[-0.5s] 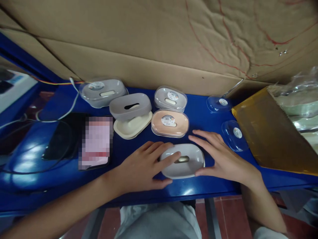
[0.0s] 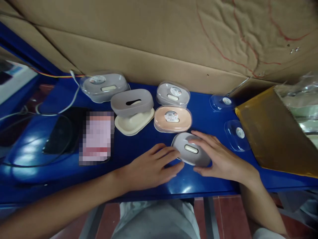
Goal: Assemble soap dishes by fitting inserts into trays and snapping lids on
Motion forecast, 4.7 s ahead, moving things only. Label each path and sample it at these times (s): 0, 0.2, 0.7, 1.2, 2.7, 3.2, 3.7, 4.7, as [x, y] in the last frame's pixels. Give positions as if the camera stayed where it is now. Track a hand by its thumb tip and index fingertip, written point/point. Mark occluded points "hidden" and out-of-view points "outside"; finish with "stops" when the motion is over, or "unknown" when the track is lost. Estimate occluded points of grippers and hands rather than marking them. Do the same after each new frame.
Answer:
grey slotted soap dish insert: [191, 149] [193, 153] [196, 146] [173, 164] [169, 148] stops
cream soap dish tray: hidden [188, 167] [175, 161] hidden hidden hidden hidden hidden
clear lid with sticker: [238, 135] [238, 135] [238, 135] [238, 135] [238, 135] [238, 135] [218, 139] [173, 146]
left hand: [173, 169]/[181, 165] [173, 164]/[177, 152] [168, 176]/[166, 169] [158, 172]/[166, 155] [156, 160]/[159, 153] [155, 157]/[159, 156] [156, 162]/[169, 161] [155, 163]/[168, 160]
right hand: [197, 167]/[189, 143] [198, 171]/[190, 147] [199, 163]/[193, 139] [184, 184]/[178, 158] [184, 163]/[179, 149] [184, 160]/[176, 152] unknown

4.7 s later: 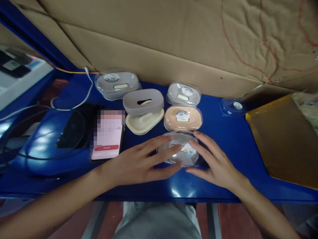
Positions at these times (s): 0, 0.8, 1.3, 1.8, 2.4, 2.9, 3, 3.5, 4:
grey slotted soap dish insert: [181, 150] [173, 149] [174, 147] [175, 148] [176, 147] [176, 147] [177, 147] [189, 147] [235, 135]
clear lid with sticker: [182, 148] [174, 147] [174, 145] [175, 147] [177, 145] [178, 143] [179, 143] [190, 144] [235, 133]
left hand: [165, 165]/[180, 164] [163, 161]/[169, 152] [161, 159]/[171, 149] [164, 160]/[172, 149] [163, 155]/[174, 154] [167, 157]/[177, 152] [166, 157]/[176, 153] [167, 160]/[177, 152] [155, 135]/[159, 127]
right hand: [190, 169]/[191, 142] [189, 165]/[181, 155] [191, 162]/[182, 153] [192, 165]/[184, 154] [191, 161]/[183, 156] [191, 161]/[187, 151] [191, 161]/[187, 152] [200, 159]/[201, 149] [220, 133]/[220, 126]

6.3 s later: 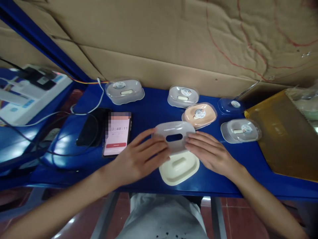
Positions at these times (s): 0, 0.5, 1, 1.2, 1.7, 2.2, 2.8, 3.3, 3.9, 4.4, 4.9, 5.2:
grey slotted soap dish insert: [174, 137] [180, 164] [180, 158] [179, 143] [178, 141] [179, 144] [176, 142] [175, 143] [174, 140] [175, 137] [172, 134] [165, 124]
clear lid with sticker: [232, 106] [232, 106] [232, 106] [232, 106] [228, 107] [212, 133] [176, 139] [175, 140] [172, 138] [173, 134] [171, 130] [163, 120]
left hand: [167, 157]/[170, 154] [172, 186]/[177, 180] [167, 175]/[175, 172] [168, 158]/[174, 156] [167, 156]/[173, 153] [166, 155]/[170, 155] [161, 149]/[173, 147] [163, 148]/[173, 145] [164, 150]/[170, 145] [165, 148]/[174, 140] [162, 142]/[171, 135] [159, 134]/[162, 124]
right hand: [194, 153]/[184, 148] [199, 174]/[191, 170] [201, 173]/[193, 166] [227, 129]/[219, 119] [225, 114]/[222, 100] [209, 143]/[211, 115] [180, 157]/[173, 143] [183, 157]/[174, 143] [186, 153]/[175, 142] [189, 150]/[180, 137] [189, 145]/[177, 133] [196, 137]/[186, 126]

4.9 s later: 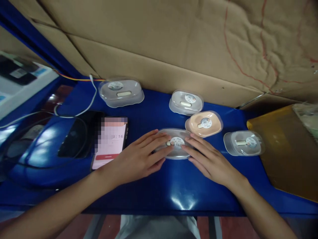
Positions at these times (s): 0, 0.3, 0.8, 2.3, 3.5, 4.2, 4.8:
grey slotted soap dish insert: [174, 144] [166, 132] [165, 134] [188, 123] [173, 147] stops
clear lid with sticker: [174, 143] [166, 133] [164, 132] [180, 179] stops
peach slotted soap dish insert: [204, 124] [204, 124] [210, 130] [228, 115] [245, 120] stops
clear lid with sticker: [205, 123] [205, 123] [211, 127] [218, 119] [218, 119] [218, 119] hidden
grey slotted soap dish insert: [186, 104] [186, 104] [186, 104] [186, 104] [191, 110] [227, 104] [226, 122]
clear lid with sticker: [187, 100] [187, 100] [187, 100] [187, 100] [190, 104] [186, 93] [186, 93]
grey slotted soap dish insert: [122, 94] [122, 94] [122, 94] [122, 94] [131, 97] [147, 107] [148, 104]
clear lid with sticker: [120, 89] [120, 89] [120, 89] [120, 89] [128, 92] [142, 93] [131, 112]
left hand: [163, 155]/[174, 148] [160, 145]/[164, 135] [162, 134]/[160, 121] [193, 130]/[195, 122] [137, 100]/[137, 83] [154, 91]/[155, 83] [157, 112]/[157, 107]
right hand: [192, 159]/[181, 146] [201, 150]/[192, 140] [214, 139]/[211, 126] [232, 126]/[224, 117] [195, 117]/[191, 111] [232, 109]/[231, 109] [187, 122]/[186, 115]

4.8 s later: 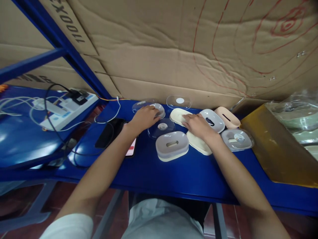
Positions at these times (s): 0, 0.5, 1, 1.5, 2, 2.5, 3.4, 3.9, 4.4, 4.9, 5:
grey slotted soap dish insert: [237, 140] [237, 140] [233, 140] [229, 148] [214, 169] [215, 176] [230, 144] [234, 144] stops
cream soap dish tray: hidden hidden hidden hidden hidden hidden [210, 180] [214, 164] [222, 168] stops
clear lid with sticker: [238, 138] [238, 138] [235, 139] [232, 143] [219, 157] [227, 149] [229, 152] stops
grey slotted soap dish insert: [172, 144] [172, 144] [172, 144] [170, 151] [166, 152] [166, 152] [171, 140] [173, 126] stops
cream soap dish tray: [200, 143] [200, 143] [200, 143] [200, 143] [200, 143] [200, 143] [200, 143] [200, 143] [189, 135] [196, 135] [195, 135]
grey slotted soap dish insert: [153, 112] [159, 106] [171, 109] stops
left hand: [159, 117]/[159, 114] [160, 105]/[161, 103] [174, 124]/[181, 118] [173, 163]/[188, 159] [188, 168]/[195, 159] [204, 180]/[203, 178] [168, 153]/[170, 149] [173, 141]/[175, 134] [172, 164]/[177, 154] [166, 144]/[168, 133] [164, 141]/[167, 129]
right hand: [183, 124]/[182, 118] [190, 121]/[184, 116] [236, 151]/[231, 131] [234, 145]/[228, 136] [218, 161]/[218, 148] [228, 157]/[230, 147] [232, 155]/[233, 142] [209, 173]/[200, 162] [189, 149]/[186, 142] [207, 145]/[197, 140] [203, 144]/[193, 137]

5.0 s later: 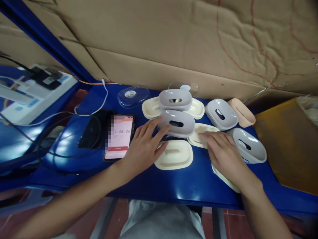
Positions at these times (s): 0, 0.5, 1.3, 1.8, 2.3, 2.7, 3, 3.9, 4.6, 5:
grey slotted soap dish insert: [176, 124] [177, 146] [173, 156] [172, 160] [175, 164] [173, 161] [173, 159] [153, 127] stops
clear lid with sticker: [172, 156] [172, 156] [172, 156] [169, 133] [175, 146] [176, 165] [174, 163] [154, 127] [152, 123] [152, 123]
cream soap dish tray: [204, 135] [205, 136] [205, 136] [205, 136] [205, 136] [205, 136] [205, 136] [205, 136] [187, 142] [184, 147]
left hand: [165, 141]/[170, 127] [166, 158]/[170, 153] [163, 172]/[166, 168] [163, 137]/[166, 122] [168, 146]/[166, 131] [165, 173]/[170, 157] [164, 173]/[171, 158] [146, 140]/[154, 125] [177, 155]/[176, 155] [177, 160]/[175, 159]
right hand: [213, 146]/[200, 137] [194, 160]/[186, 152] [188, 168]/[180, 165] [192, 166]/[182, 160] [194, 166]/[191, 158] [186, 173]/[177, 161] [186, 172]/[176, 162] [202, 156]/[195, 145] [209, 127]/[203, 118] [185, 113]/[182, 105]

